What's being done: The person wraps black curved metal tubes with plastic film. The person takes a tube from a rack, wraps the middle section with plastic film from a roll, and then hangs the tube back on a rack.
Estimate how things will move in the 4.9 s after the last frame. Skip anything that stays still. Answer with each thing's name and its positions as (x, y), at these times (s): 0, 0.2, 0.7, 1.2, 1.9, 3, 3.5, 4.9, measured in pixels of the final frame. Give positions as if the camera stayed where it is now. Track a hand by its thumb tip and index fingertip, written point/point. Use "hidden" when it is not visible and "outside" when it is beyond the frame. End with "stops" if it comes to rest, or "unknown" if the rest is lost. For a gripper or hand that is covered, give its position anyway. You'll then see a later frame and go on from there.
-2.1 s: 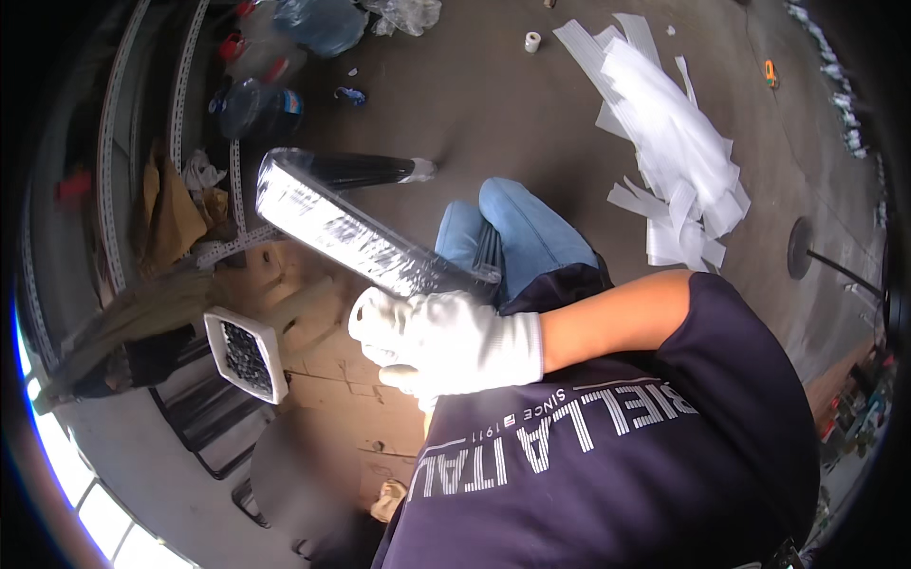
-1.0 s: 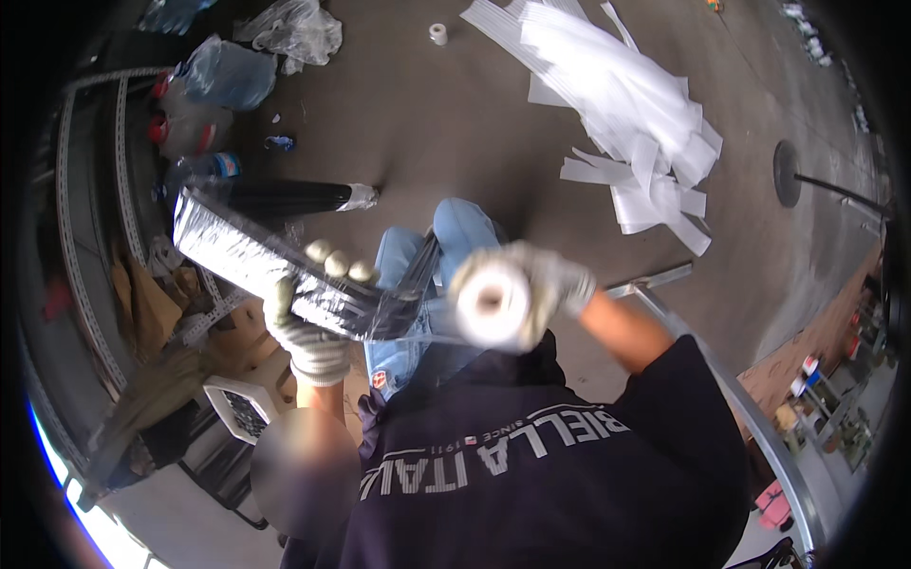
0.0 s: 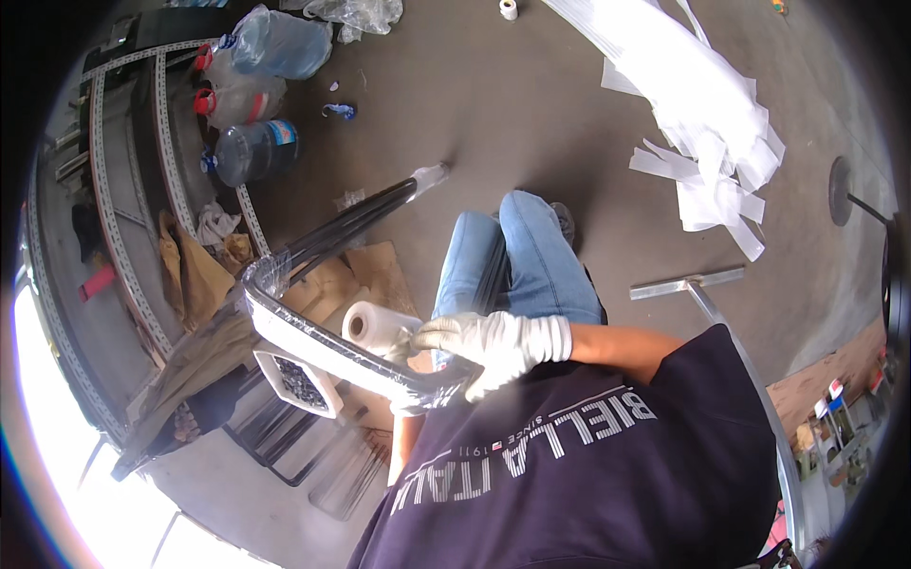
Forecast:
bundle of black U-shaped tubes wrapped in film: (325, 349) (327, 352) (336, 339) (349, 328) (352, 312) (311, 281) (256, 246) hidden
roll of clear plastic film: (379, 329) (388, 329) (452, 339) (461, 331) (322, 401) (289, 299) (182, 262) hidden
left hand: (419, 335)/(405, 326) (426, 340)/(411, 332) (420, 335)/(424, 330) (395, 343)/(403, 325) (313, 399)/(316, 363) (309, 271)/(290, 264) (182, 287)/(198, 210) unknown
right hand: (469, 392)/(412, 336) (461, 393)/(415, 325) (481, 397)/(410, 343) (501, 387)/(456, 362) (492, 382)/(471, 359) (367, 332)/(419, 300) (303, 318)/(407, 241) unknown

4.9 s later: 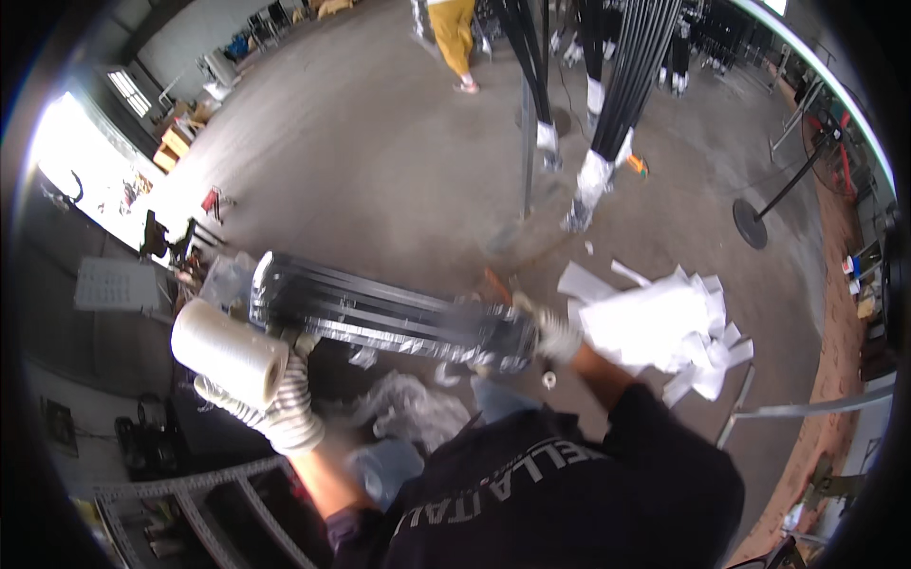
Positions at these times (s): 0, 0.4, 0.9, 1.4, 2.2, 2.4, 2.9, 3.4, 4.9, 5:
bundle of black U-shaped tubes wrapped in film: (391, 316) (344, 219) (381, 128) (438, 124) (478, 111) (490, 112) (517, 120) (514, 105) (507, 110) (507, 110)
roll of clear plastic film: (228, 351) (249, 171) (333, 81) (421, 79) (476, 70) (488, 72) (472, 95) (434, 138) (424, 126) (425, 125)
left hand: (233, 362)/(225, 318) (219, 162)/(249, 150) (315, 70)/(335, 75) (413, 69)/(431, 80) (472, 58)/(484, 69) (482, 60)/(496, 71) (468, 84)/(489, 99) (429, 127)/(450, 149) (418, 112)/(440, 135) (422, 108)/(441, 138)
right hand: (519, 287)/(484, 299) (421, 276)/(416, 276) (404, 176)/(404, 184) (437, 148)/(443, 160) (475, 128)/(472, 137) (488, 130)/(487, 138) (515, 148)/(516, 160) (515, 123)/(525, 138) (457, 62)/(470, 58) (456, 103)/(476, 104)

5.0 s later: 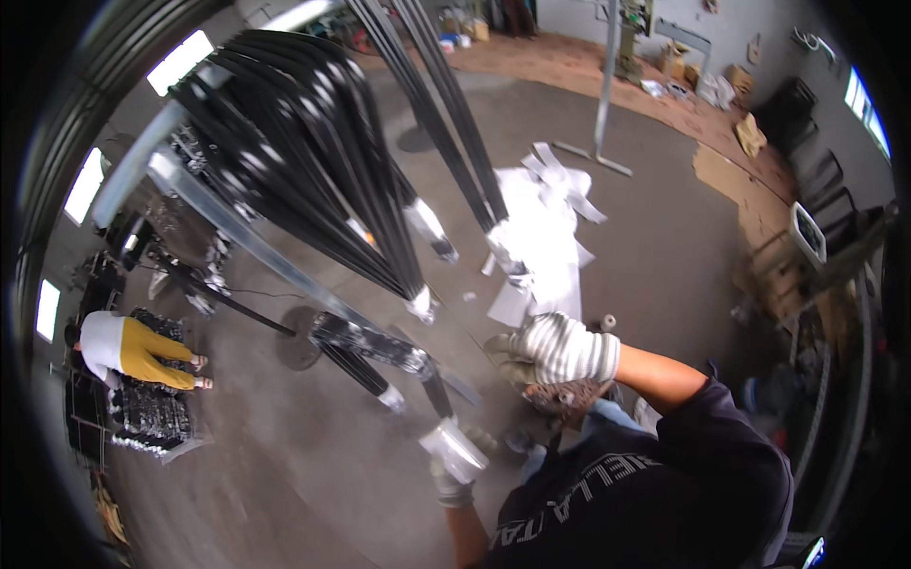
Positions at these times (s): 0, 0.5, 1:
roll of clear plastic film: (454, 451) (574, 372) (666, 329)
left hand: (430, 456)/(469, 428) (547, 389)/(546, 378) (665, 369)/(652, 361)
right hand: (505, 375)/(495, 349) (584, 363)/(568, 357) (665, 318)/(653, 329)

